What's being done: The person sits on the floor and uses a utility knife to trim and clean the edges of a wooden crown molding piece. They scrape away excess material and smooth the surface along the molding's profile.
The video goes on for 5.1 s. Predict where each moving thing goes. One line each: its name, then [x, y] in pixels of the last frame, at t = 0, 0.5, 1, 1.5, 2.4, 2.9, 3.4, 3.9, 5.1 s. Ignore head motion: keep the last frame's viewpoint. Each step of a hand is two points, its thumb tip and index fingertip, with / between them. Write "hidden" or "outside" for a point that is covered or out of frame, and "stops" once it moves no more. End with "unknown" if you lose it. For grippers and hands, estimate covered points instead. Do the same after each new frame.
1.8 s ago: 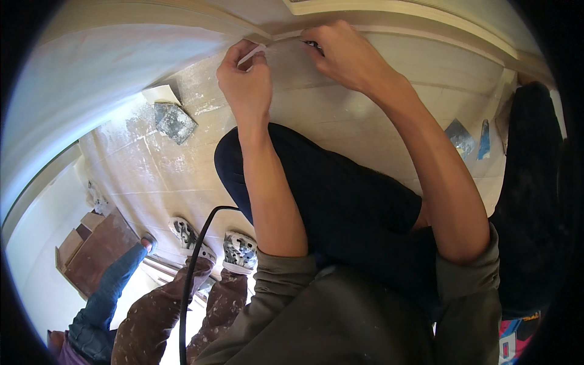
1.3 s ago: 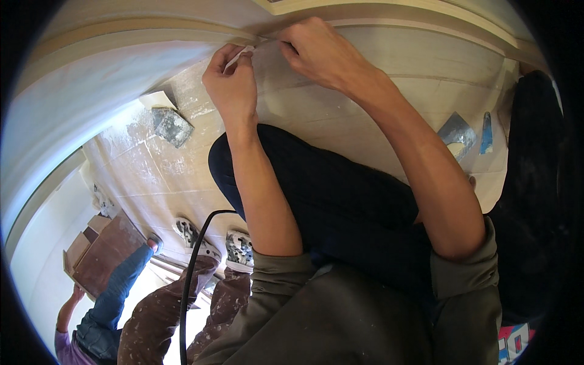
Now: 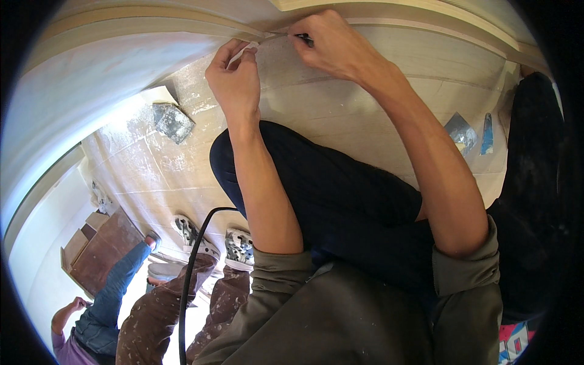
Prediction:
silver utility knife: [306, 39] [301, 39] [306, 42] [299, 46] [294, 65] [292, 62] [298, 71] [300, 55] [315, 64]
right hand: [298, 41]/[295, 39] [295, 42]/[293, 42] [299, 42]/[299, 42] [293, 49]/[298, 42] [280, 61]/[287, 50] [280, 56]/[288, 52] [284, 66]/[289, 55] [290, 52]/[294, 44] [304, 48]/[315, 51]

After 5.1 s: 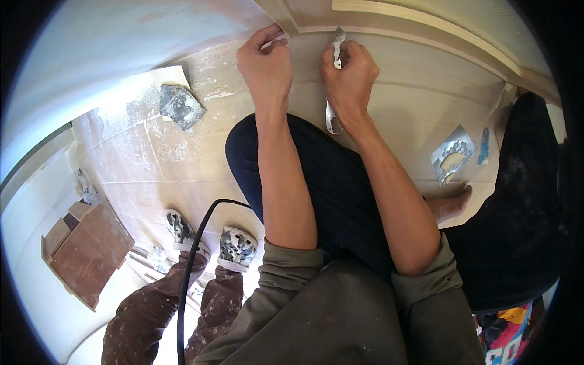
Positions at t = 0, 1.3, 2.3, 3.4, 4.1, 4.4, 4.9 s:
silver utility knife: [337, 66] [366, 96] [358, 89] [354, 94] [236, 101] [214, 92] [211, 90]
wide paintbrush with blue and yellow handle: hidden [508, 118] [473, 107] [484, 88] [472, 86] [376, 53] [355, 54]
left hand: [277, 43]/[277, 30] [376, 75]/[369, 99] [366, 73]/[357, 94] [364, 76]/[355, 97] [207, 68]/[227, 102] [189, 60]/[202, 91] [191, 67]/[206, 80]
right hand: [329, 49]/[337, 54] [498, 118]/[509, 122] [473, 125]/[478, 97] [507, 124]/[501, 99] [478, 125]/[477, 88] [386, 86]/[387, 64] [392, 88]/[393, 68]

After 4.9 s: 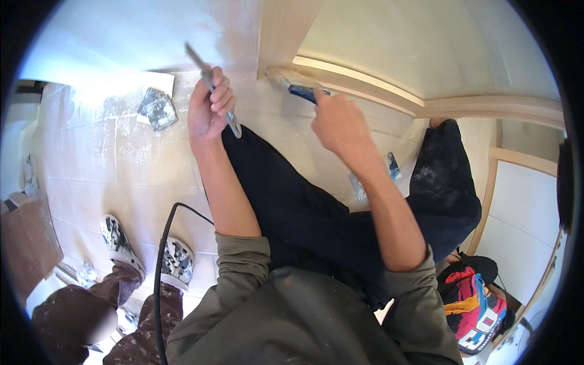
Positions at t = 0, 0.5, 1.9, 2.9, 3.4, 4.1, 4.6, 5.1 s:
silver utility knife: [214, 89] [240, 86] [264, 116] [263, 117] [261, 117] [257, 103] stops
wide paintbrush with blue and yellow handle: [303, 90] [287, 79] [326, 136] stops
left hand: [206, 70]/[214, 81] [226, 63]/[237, 64] [256, 103]/[262, 112] [255, 100]/[261, 108] [254, 105]/[263, 112] [258, 101]/[266, 116] stops
right hand: [323, 113]/[325, 102] [306, 95]/[308, 91] [268, 86]/[269, 88] [266, 85]/[265, 88] [263, 88]/[263, 91] [259, 84]/[259, 87] stops

